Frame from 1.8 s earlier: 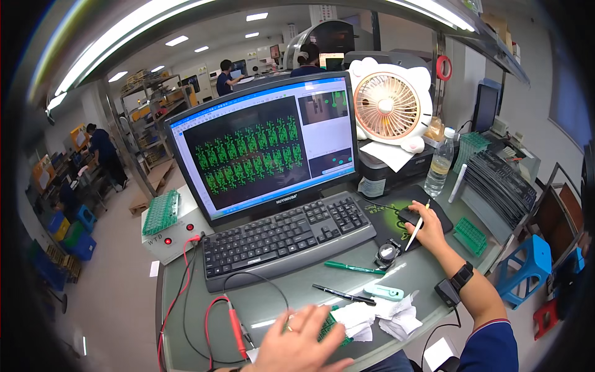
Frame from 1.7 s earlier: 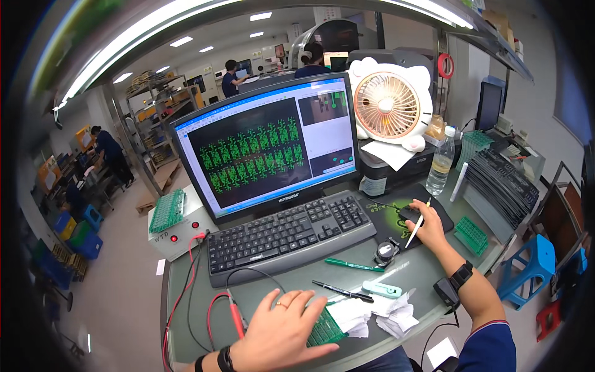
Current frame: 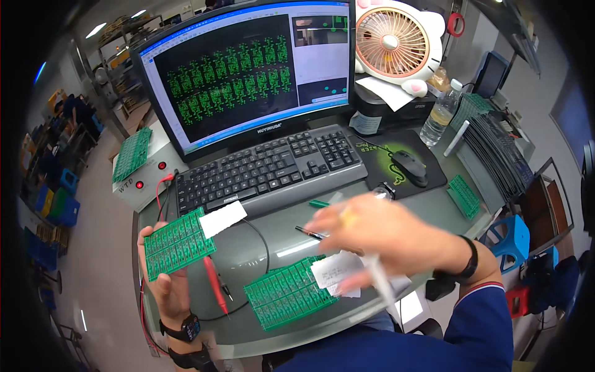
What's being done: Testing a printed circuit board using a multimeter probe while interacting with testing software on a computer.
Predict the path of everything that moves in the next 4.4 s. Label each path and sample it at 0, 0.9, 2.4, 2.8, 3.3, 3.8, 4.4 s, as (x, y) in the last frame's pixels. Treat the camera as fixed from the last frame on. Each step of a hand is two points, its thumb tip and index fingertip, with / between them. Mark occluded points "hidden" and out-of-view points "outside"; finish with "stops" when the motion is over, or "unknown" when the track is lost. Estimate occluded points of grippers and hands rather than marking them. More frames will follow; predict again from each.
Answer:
green circuit board panel with paper label: (178, 245) (303, 267) (262, 270) (262, 270) (262, 269) (267, 272) (266, 273)
white craft knife: (377, 272) (378, 267) (372, 163) (359, 158) (364, 163) (363, 160) (385, 164)
left hand: (161, 278)/(150, 224) (291, 331)/(244, 259) (235, 268)/(228, 259) (235, 268)/(229, 259) (235, 266)/(228, 257) (243, 272)/(239, 258) (242, 272)/(241, 259)
right hand: (343, 292)/(331, 249) (348, 289)/(342, 246) (351, 145)/(352, 145) (336, 146)/(340, 145) (345, 140)/(352, 140) (342, 143)/(345, 142) (365, 144)/(367, 145)

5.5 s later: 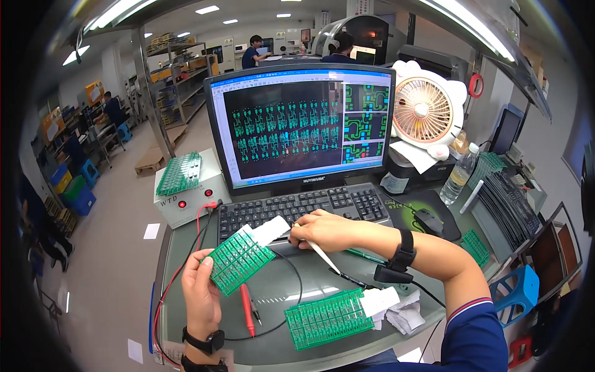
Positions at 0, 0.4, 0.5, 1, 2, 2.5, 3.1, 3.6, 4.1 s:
green circuit board panel with paper label: (239, 260) (244, 262) (247, 262) (284, 277) (323, 311) stops
red test probe: (247, 309) (247, 309) (247, 309) (247, 309) (188, 297) (287, 292) (229, 281) (245, 295) (268, 301)
grey test probe: (256, 312) (256, 312) (256, 312) (256, 312) (193, 269) (294, 266) (403, 244) (371, 254) (355, 270)
white craft knife: (321, 254) (321, 248) (326, 241) (335, 272) (414, 259) (354, 285) (425, 230) (407, 269) (379, 284)
left hand: (208, 257)/(215, 251) (212, 256)/(219, 251) (216, 258)/(222, 252) (249, 269)/(253, 258) (179, 274)/(193, 279) (314, 308)/(315, 305) (225, 276)/(223, 276) (261, 299)/(246, 287) (294, 320)/(287, 311)
right hand: (302, 247)/(299, 243) (302, 241)/(298, 235) (302, 233)/(300, 224) (325, 292)/(310, 255) (380, 273)/(385, 247) (302, 291)/(291, 274) (397, 229)/(398, 235) (365, 269)/(354, 267) (344, 291)/(342, 278)

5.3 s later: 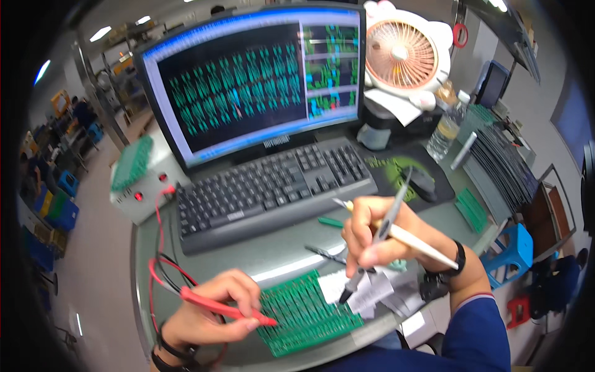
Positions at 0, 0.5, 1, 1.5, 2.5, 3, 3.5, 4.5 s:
red test probe: (226, 310) (224, 316) (224, 310) (228, 309) (227, 309) (229, 310) (230, 316) (221, 298)
grey test probe: (377, 240) (371, 257) (364, 277) (357, 295) (365, 307) (363, 309) (365, 312) (231, 267)
white craft knife: (409, 239) (399, 260) (390, 276) (379, 292) (379, 304) (377, 304) (378, 307) (367, 309)
left hand: (256, 325)/(246, 318) (258, 329)/(248, 323) (259, 328)/(249, 320) (261, 328)/(249, 318) (261, 321)/(249, 309) (265, 322)/(252, 308) (268, 326)/(256, 314) (259, 320)/(263, 290)
right hand: (358, 251)/(366, 242) (346, 276)/(362, 258) (344, 304)/(354, 279) (339, 325)/(347, 296) (336, 333)/(347, 309) (335, 332)/(347, 311) (336, 335)/(348, 313) (294, 308)/(296, 279)

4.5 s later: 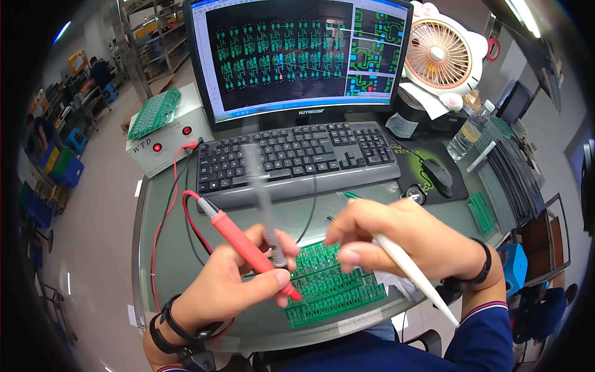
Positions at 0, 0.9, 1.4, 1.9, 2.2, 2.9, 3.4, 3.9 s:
red test probe: (249, 251) (236, 315) (236, 314) (237, 314) (237, 314) (221, 275) (247, 251) (219, 254)
grey test probe: (267, 219) (235, 294) (238, 294) (237, 294) (236, 295) (204, 232) (256, 213) (218, 215)
white craft knife: (409, 272) (400, 314) (395, 325) (390, 329) (388, 332) (385, 225) (437, 256) (421, 283)
green marker pen: (354, 196) (354, 196) (354, 196) (354, 196) (354, 196) (365, 199) (402, 211) (401, 250)
green marker cap: (351, 195) (351, 195) (351, 195) (351, 195) (351, 195) (356, 195) (319, 263) (267, 250)
left hand: (290, 278)/(295, 248) (261, 327)/(293, 322) (266, 319)/(292, 323) unknown
right hand: (339, 264)/(338, 237) (338, 309)/(338, 295) (332, 310)/(352, 306) (333, 310)/(353, 308) (331, 307)/(353, 306) (384, 209)/(383, 202) (374, 235)/(378, 206) (372, 265)/(380, 252)

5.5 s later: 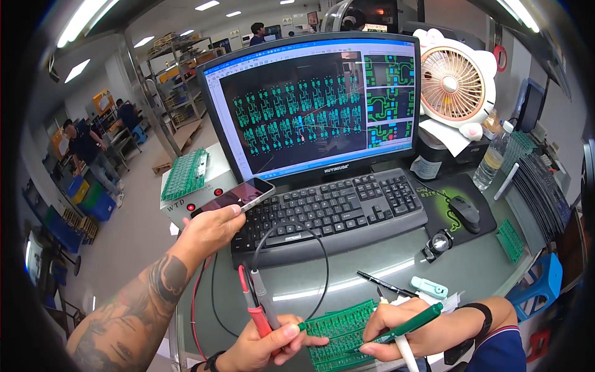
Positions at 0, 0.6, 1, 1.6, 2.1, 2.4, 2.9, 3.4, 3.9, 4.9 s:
red test probe: (260, 322) (259, 323) (261, 322) (264, 326) (261, 321) (266, 324) (265, 321) (268, 338) (252, 315) (202, 293)
grey test probe: (265, 299) (263, 300) (266, 299) (268, 303) (266, 296) (274, 300) (274, 296) (274, 311) (257, 285) (187, 274)
white craft knife: (403, 346) (401, 346) (401, 347) (404, 347) (410, 350) (408, 350) (419, 343) (429, 320) (448, 297) (461, 224)
green marker pen: (402, 329) (398, 330) (396, 326) (399, 324) (409, 318) (414, 322) (414, 309) (390, 284) (400, 241) (399, 259)
green marker cap: (302, 326) (300, 327) (301, 325) (302, 327) (303, 324) (309, 325) (308, 322) (318, 330) (353, 302) (378, 252)
left hand: (293, 323)/(289, 349) (286, 323)/(299, 348) (293, 323)/(290, 349) (294, 325)/(289, 350) (291, 320)/(285, 346) (296, 325)/(288, 351) (295, 324)/(291, 349) (301, 342)/(306, 361) (286, 314)/(308, 318) (195, 269)/(202, 277)
right hand: (363, 357)/(371, 341) (361, 357)/(371, 341) (361, 354)/(371, 337) (364, 354)/(372, 337) (364, 349)/(374, 334) (363, 350)/(375, 337) (369, 341)/(378, 328) (365, 314)/(369, 301) (381, 274)/(376, 274) (448, 218)/(453, 205)

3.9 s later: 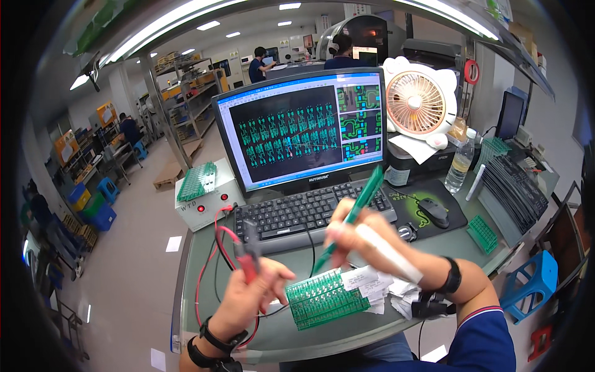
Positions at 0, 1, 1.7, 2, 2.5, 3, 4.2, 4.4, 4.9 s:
red test probe: (248, 270) (207, 274) (207, 277) (208, 276) (209, 275) stops
grey test probe: (253, 246) (195, 259) (196, 263) stops
white craft knife: (386, 251) (428, 221) (437, 225) (438, 224) (436, 224) (436, 221) (437, 226) (437, 226) (413, 242)
green marker pen: (351, 217) (371, 251) stops
green marker cap: (321, 262) (352, 244) stops
black computer mouse: (433, 212) (424, 208) (428, 211) (429, 212) (427, 210) (427, 208) (427, 211) (426, 211) (412, 204)
left hand: (272, 267)/(288, 276) (202, 255)/(209, 260) (200, 258)/(206, 262) (202, 258)/(207, 262) (205, 258)/(209, 261) (207, 258)/(211, 263) (210, 261)/(215, 264) (210, 260)/(215, 263) (207, 257)/(212, 260)
right hand: (328, 226)/(332, 235) (416, 217)/(421, 205) (429, 224)/(432, 205) (430, 223)/(433, 204) (429, 223)/(432, 204) (428, 221)/(432, 202) (430, 223)/(430, 208) (429, 224)/(429, 208) (391, 233)/(387, 212)

